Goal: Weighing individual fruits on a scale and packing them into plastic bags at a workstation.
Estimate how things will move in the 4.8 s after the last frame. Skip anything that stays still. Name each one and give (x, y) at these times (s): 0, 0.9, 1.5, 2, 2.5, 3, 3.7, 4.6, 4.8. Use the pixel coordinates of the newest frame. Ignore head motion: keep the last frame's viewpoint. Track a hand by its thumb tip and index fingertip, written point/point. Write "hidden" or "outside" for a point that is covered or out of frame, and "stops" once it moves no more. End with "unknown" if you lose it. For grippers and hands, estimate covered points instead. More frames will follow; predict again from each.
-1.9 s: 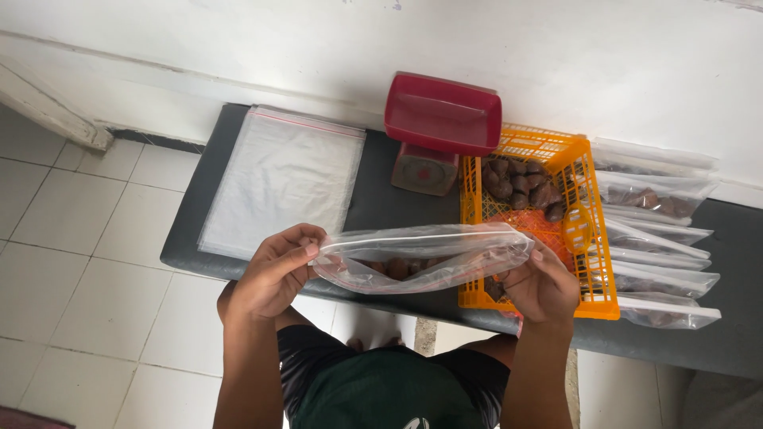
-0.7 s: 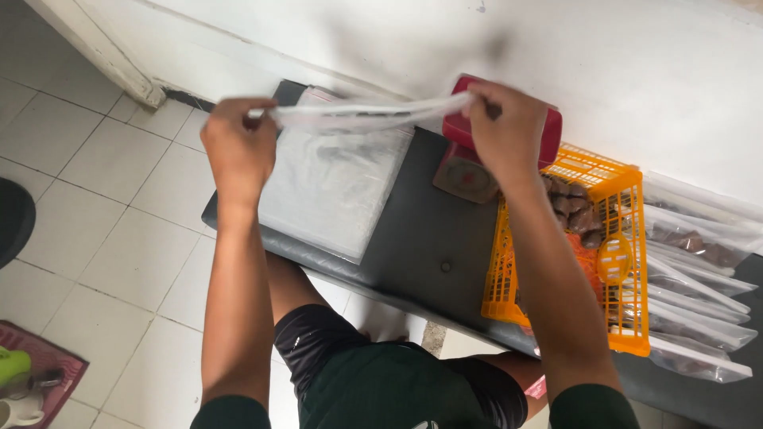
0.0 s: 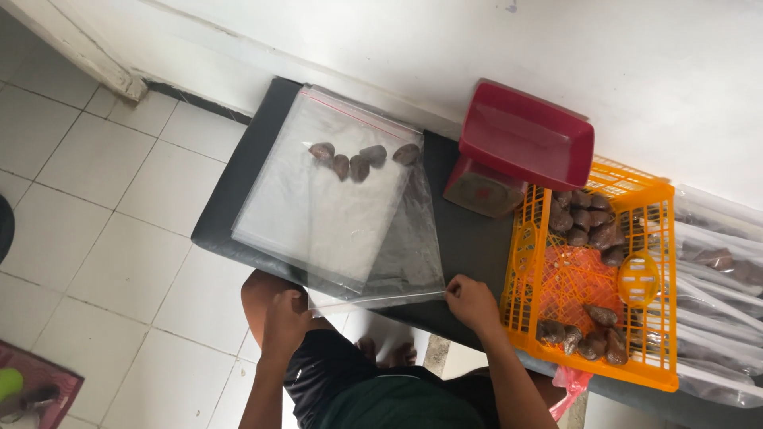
left hand: (313, 309)/(298, 293) (368, 202)/(351, 175) (318, 197)/(317, 182) (353, 273)/(337, 245) (373, 305)/(375, 292) (345, 287)/(341, 285) (351, 294)/(356, 287) (334, 288)/(338, 278) (333, 289)/(336, 277)
right hand: (448, 293)/(448, 295) (372, 207)/(383, 171) (380, 207)/(395, 179) (404, 286)/(413, 255) (411, 305)/(411, 297) (416, 281)/(418, 279) (417, 283)/(412, 283) (419, 281)/(414, 278) (424, 278)/(414, 276)

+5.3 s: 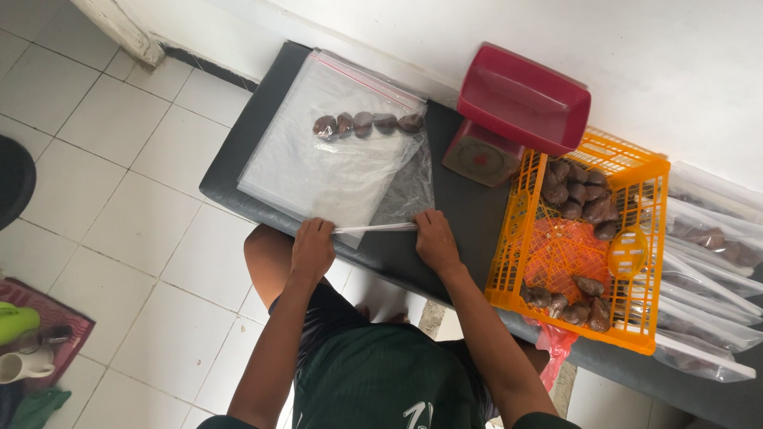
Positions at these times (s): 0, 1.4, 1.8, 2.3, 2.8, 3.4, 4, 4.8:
clear zip bag of fruit: (371, 170) (370, 164) (371, 161) (372, 160) (371, 155) (373, 154) (378, 167) (379, 161)
left hand: (327, 235)/(333, 230) (335, 227)/(339, 220) (324, 214)/(330, 210) (321, 217)/(324, 212) (317, 205)/(321, 200) (336, 203)/(342, 197) (342, 218)/(347, 211) (336, 201)/(338, 199)
right hand: (421, 223)/(415, 222) (416, 220)/(408, 214) (422, 209)/(413, 205) (427, 212)/(418, 209) (427, 197)/(422, 195) (419, 198)/(413, 194) (422, 213)/(417, 209) (430, 198)/(423, 198)

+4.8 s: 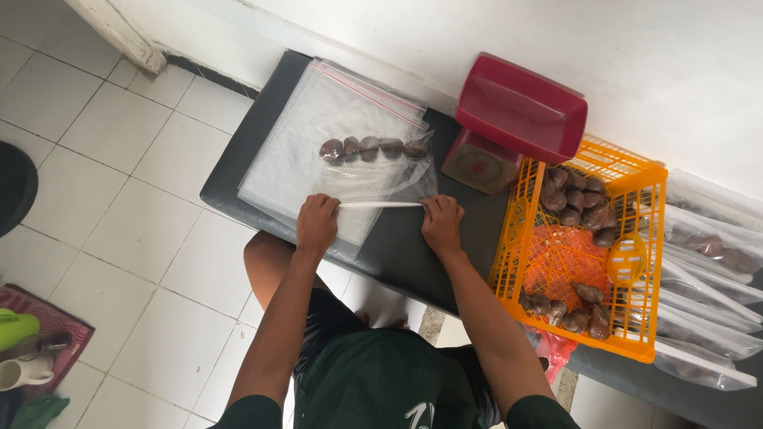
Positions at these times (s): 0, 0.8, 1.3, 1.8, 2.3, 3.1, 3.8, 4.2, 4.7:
clear zip bag of fruit: (377, 168) (377, 165) (377, 166) (378, 173) (378, 175) (387, 168) (386, 161) (402, 172) (504, 245)
left hand: (333, 208)/(336, 206) (345, 201)/(349, 197) (345, 201)/(345, 196) (343, 196)/(344, 191) (344, 188)/(346, 187) (355, 168)/(361, 166) (356, 164)/(363, 153) (365, 163)/(377, 159) (468, 216)/(472, 233)
right hand: (428, 205)/(421, 205) (431, 197)/(430, 195) (429, 200)/(428, 196) (426, 205)/(427, 199) (427, 200)/(428, 196) (420, 193)/(423, 174) (421, 160)/(413, 158) (434, 172)/(428, 173) (525, 251)/(528, 239)

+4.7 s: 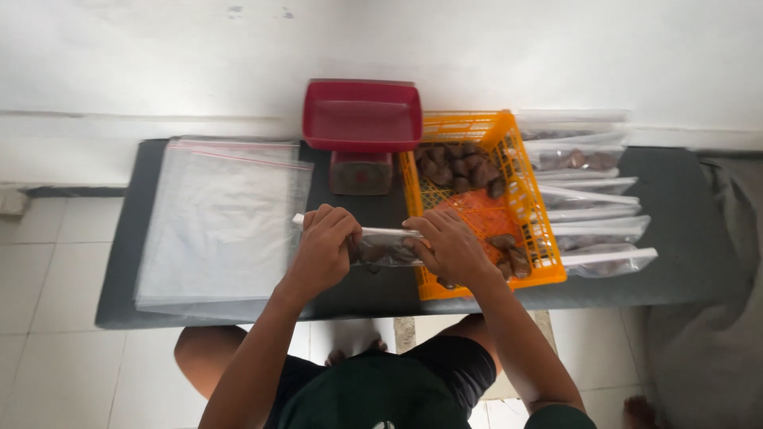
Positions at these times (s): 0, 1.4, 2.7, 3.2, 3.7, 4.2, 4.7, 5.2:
clear zip bag of fruit: (379, 245) (574, 240) (584, 160) stops
brown fruit: (502, 242) (502, 242) (502, 242) (501, 239) (501, 236) (501, 232) (467, 220) (385, 138)
left hand: (346, 233)/(354, 246) (496, 240)/(493, 243) (309, 297)/(298, 285) (306, 289)/(289, 268) (375, 265)/(368, 236) (473, 265)/(482, 243) (462, 238)/(458, 213) (388, 156)/(372, 130)
right hand: (408, 239)/(406, 227) (618, 235)/(607, 233) (490, 183)/(485, 168) (478, 214)/(478, 203) (500, 247)/(500, 227) (504, 239)/(505, 227) (466, 225)/(466, 209) (475, 225)/(476, 218)

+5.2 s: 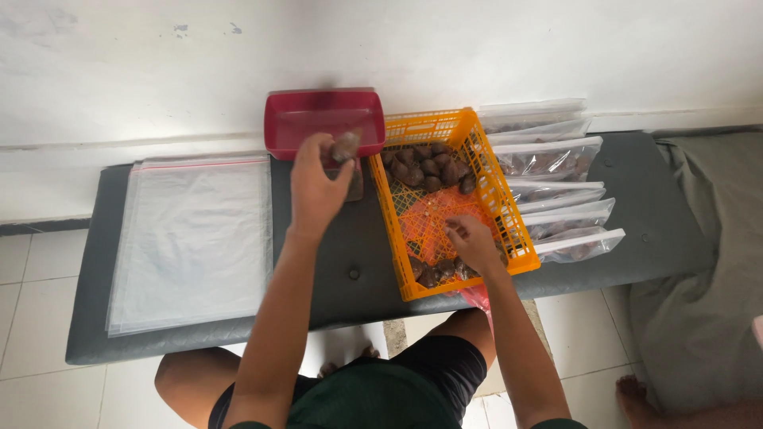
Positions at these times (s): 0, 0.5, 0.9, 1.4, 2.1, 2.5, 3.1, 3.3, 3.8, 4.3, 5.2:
brown fruit: (345, 147) (327, 143) (315, 141) (302, 138) stops
brown fruit: (461, 269) (449, 268) (440, 266) (439, 230) (305, 158) (301, 121) (327, 137) (327, 138) (320, 139) stops
brown fruit: (445, 271) (445, 271) (445, 271) (445, 271) (445, 271) (445, 271) (413, 270) (413, 269) (421, 217) (342, 122) (339, 136)
left hand: (349, 164)/(331, 139) (308, 127)/(295, 120) (307, 130)/(298, 125) (371, 225)/(372, 218) (314, 174)/(292, 157) (303, 128)/(291, 110) (316, 137)/(316, 129) (322, 136)/(316, 125) (289, 249)/(287, 238) (316, 318)/(306, 295) (313, 309)/(305, 297)
right hand: (445, 228)/(446, 220) (437, 256)/(437, 247) (438, 276)/(435, 262) (428, 238)/(435, 223) (423, 227)/(423, 218) (418, 249)/(419, 242) (415, 280)/(407, 256) (415, 275)/(403, 254) (424, 226)/(427, 203) (355, 127)/(342, 106) (443, 241)/(439, 227)

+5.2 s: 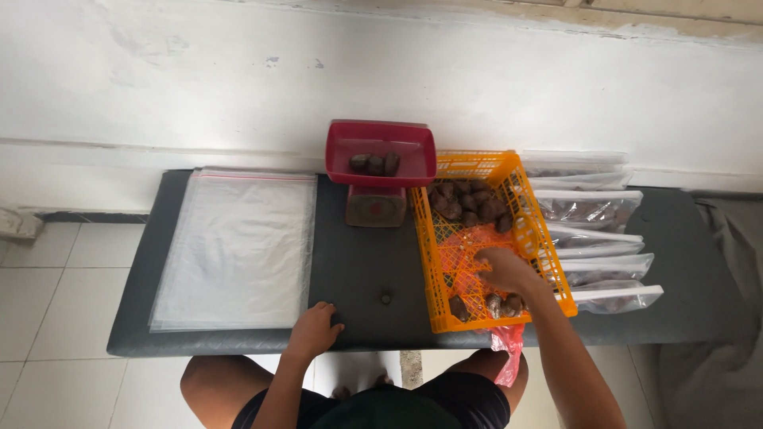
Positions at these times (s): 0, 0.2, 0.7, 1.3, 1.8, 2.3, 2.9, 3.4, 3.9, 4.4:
brown fruit: (495, 305) (490, 304) (486, 285) (411, 279) (388, 205) (403, 154) (400, 167) stops
left hand: (342, 326)/(335, 313) (345, 322)/(334, 318) (346, 323)/(332, 305) (417, 291)/(413, 272) (379, 216)/(375, 204) (394, 154)/(396, 146) (394, 160)/(398, 158) (357, 280)/(358, 266) (352, 320)/(345, 302) (348, 317)/(343, 300)
right hand: (479, 274)/(475, 260) (478, 307)/(474, 288) (478, 295)/(479, 278) (417, 269)/(419, 265) (441, 267)/(442, 269) (437, 264)/(439, 271) (434, 263)/(436, 268) (451, 272)/(452, 272) (470, 305)/(480, 295) (486, 302)/(489, 299)

